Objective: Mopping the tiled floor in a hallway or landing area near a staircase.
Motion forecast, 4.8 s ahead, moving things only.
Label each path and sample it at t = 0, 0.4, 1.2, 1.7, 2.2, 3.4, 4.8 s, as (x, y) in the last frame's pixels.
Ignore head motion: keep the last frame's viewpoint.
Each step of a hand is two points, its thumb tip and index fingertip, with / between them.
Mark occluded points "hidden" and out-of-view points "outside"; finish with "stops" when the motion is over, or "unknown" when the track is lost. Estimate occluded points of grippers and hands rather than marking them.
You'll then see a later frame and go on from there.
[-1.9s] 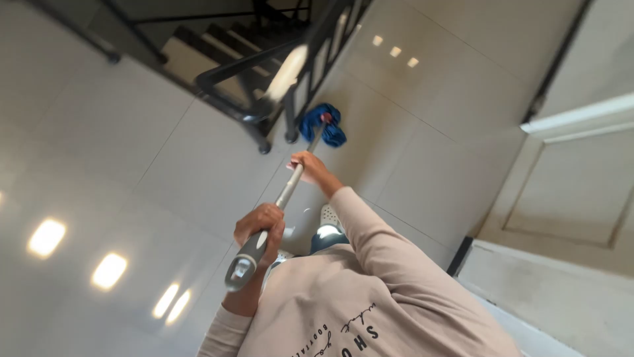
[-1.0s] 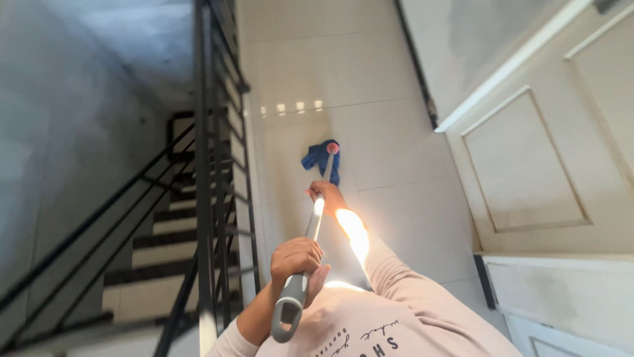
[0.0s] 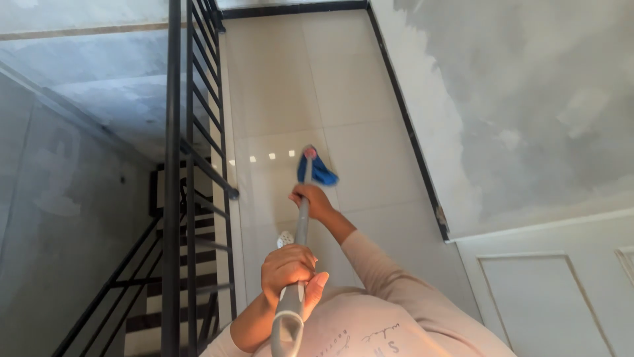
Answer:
blue string mop with gray handle: (304, 203) (261, 125) (239, 74) (233, 34) outside outside outside
left hand: (327, 272)/(306, 281) (278, 146)/(271, 156) (251, 44)/(246, 51) (234, 9)/(230, 15) outside outside outside
right hand: (289, 196)/(295, 196) (253, 144)/(260, 139) (233, 104)/(241, 103) (231, 66)/(239, 66) (200, 32)/(209, 34) (196, 9)/(191, 4) (207, 14)/(200, 8)

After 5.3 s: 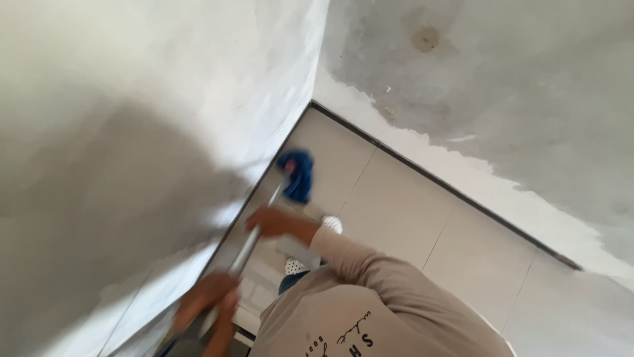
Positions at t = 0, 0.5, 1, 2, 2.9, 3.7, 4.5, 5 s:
blue string mop with gray handle: (256, 232) (308, 162) (419, 205) (343, 168) (416, 209) (379, 197) (388, 243) (344, 235)
left hand: (230, 285)/(231, 281) (299, 171)/(292, 180) (402, 188)/(399, 190) (368, 190)/(353, 195) (433, 210)/(424, 219) (421, 225)/(406, 235) (393, 272)/(381, 283) (413, 281)/(403, 293)
right hand: (256, 234)/(247, 231) (289, 169)/(291, 169) (402, 212)/(400, 207) (309, 176)/(313, 176) (385, 215)/(378, 207) (340, 201)/(347, 202) (359, 248)/(356, 241) (306, 241)/(311, 237)

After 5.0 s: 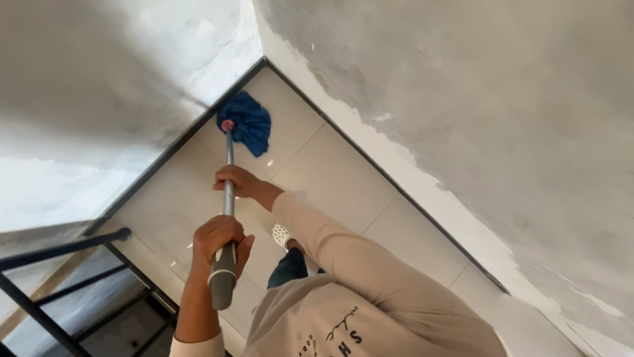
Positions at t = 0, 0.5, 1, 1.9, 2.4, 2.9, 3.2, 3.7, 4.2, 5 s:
blue string mop with gray handle: (229, 185) (313, 240) (292, 269) (257, 328) (189, 317) (176, 273) (200, 344) outside (222, 356) outside
left hand: (250, 235)/(234, 243) (298, 253)/(286, 262) (247, 319)/(241, 336) outside outside (206, 322)/(205, 336) outside outside outside outside
right hand: (210, 191)/(219, 189) (299, 241)/(300, 236) (284, 260)/(286, 259) (261, 306)/(261, 303) (200, 301)/(204, 293) (203, 257)/(184, 252) (228, 319)/(224, 311) outside (237, 328)/(236, 318) (285, 334)/(281, 333)

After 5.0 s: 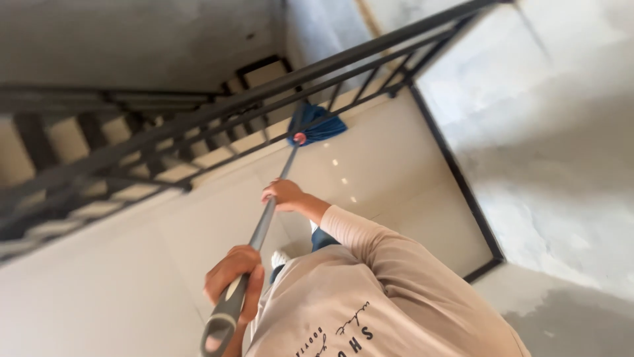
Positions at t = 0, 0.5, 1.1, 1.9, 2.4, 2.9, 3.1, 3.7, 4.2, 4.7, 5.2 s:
blue string mop with gray handle: (271, 202) (202, 267) (312, 198) (258, 243) (208, 277) (316, 205) (370, 181) (292, 240) (207, 305) (289, 246) (385, 193)
left hand: (259, 264)/(254, 267) (215, 336)/(206, 348) (300, 258)/(292, 253) (260, 334)/(257, 329) (251, 335)/(241, 336) (299, 266)/(289, 256) (366, 222)/(358, 216) (300, 334)/(284, 327) outside (270, 352)/(261, 333) (378, 240)/(373, 239)
right hand: (265, 205)/(265, 202) (205, 264)/(206, 265) (295, 193)/(305, 193) (249, 244)/(254, 239) (203, 282)/(216, 272) (306, 201)/(308, 200) (355, 177)/(364, 173) (295, 238)/(290, 234) (195, 312)/(211, 299) (285, 245)/(272, 239) (369, 188)/(372, 188)

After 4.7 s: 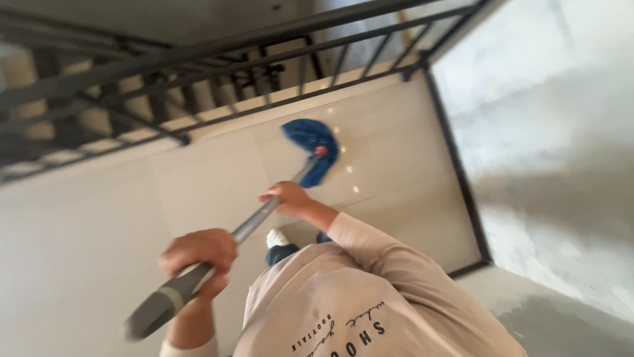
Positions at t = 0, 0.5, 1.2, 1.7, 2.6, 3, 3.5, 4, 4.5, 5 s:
blue string mop with gray handle: (273, 202) (382, 172) (191, 271) (236, 244) (324, 226) (201, 309) (223, 294) (395, 219) (313, 254) (188, 325)
left hand: (227, 280)/(224, 264) (364, 210)/(359, 209) (231, 353)/(211, 348) (211, 350)/(196, 330) (298, 297)/(293, 291) outside outside (382, 273)/(378, 269) outside/(279, 352) outside
right hand: (274, 208)/(263, 200) (369, 170)/(372, 170) (187, 283)/(189, 277) (224, 240)/(236, 239) (321, 223)/(310, 217) (201, 310)/(194, 310) (230, 282)/(214, 286) (382, 208)/(382, 205) (301, 245)/(296, 240) (181, 323)/(182, 317)

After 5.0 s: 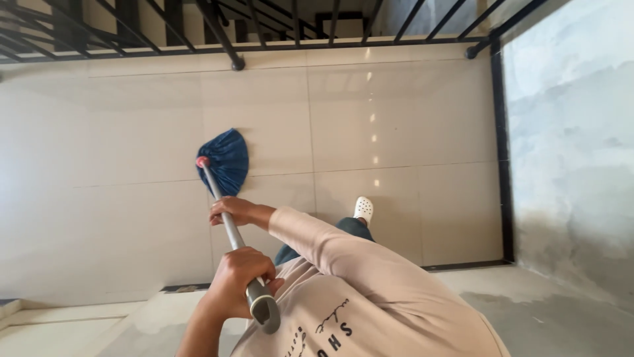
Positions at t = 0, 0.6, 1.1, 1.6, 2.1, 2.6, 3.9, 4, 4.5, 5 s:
blue string mop with gray handle: (226, 216) (353, 181) (446, 172) (456, 171) (448, 156) (421, 171) (324, 267) (300, 272) outside outside
left hand: (277, 286)/(264, 282) (323, 219)/(312, 210) (452, 210)/(445, 205) (483, 213)/(473, 208) (451, 178)/(442, 171) (452, 167)/(440, 154) (379, 292)/(379, 280) (351, 294)/(353, 285) outside unknown
right hand: (210, 226)/(212, 222) (333, 175)/(334, 174) (413, 165)/(414, 165) (416, 165)/(416, 163) (414, 150)/(416, 151) (389, 159)/(392, 168) (313, 238)/(317, 240) (291, 243)/(295, 243) outside outside

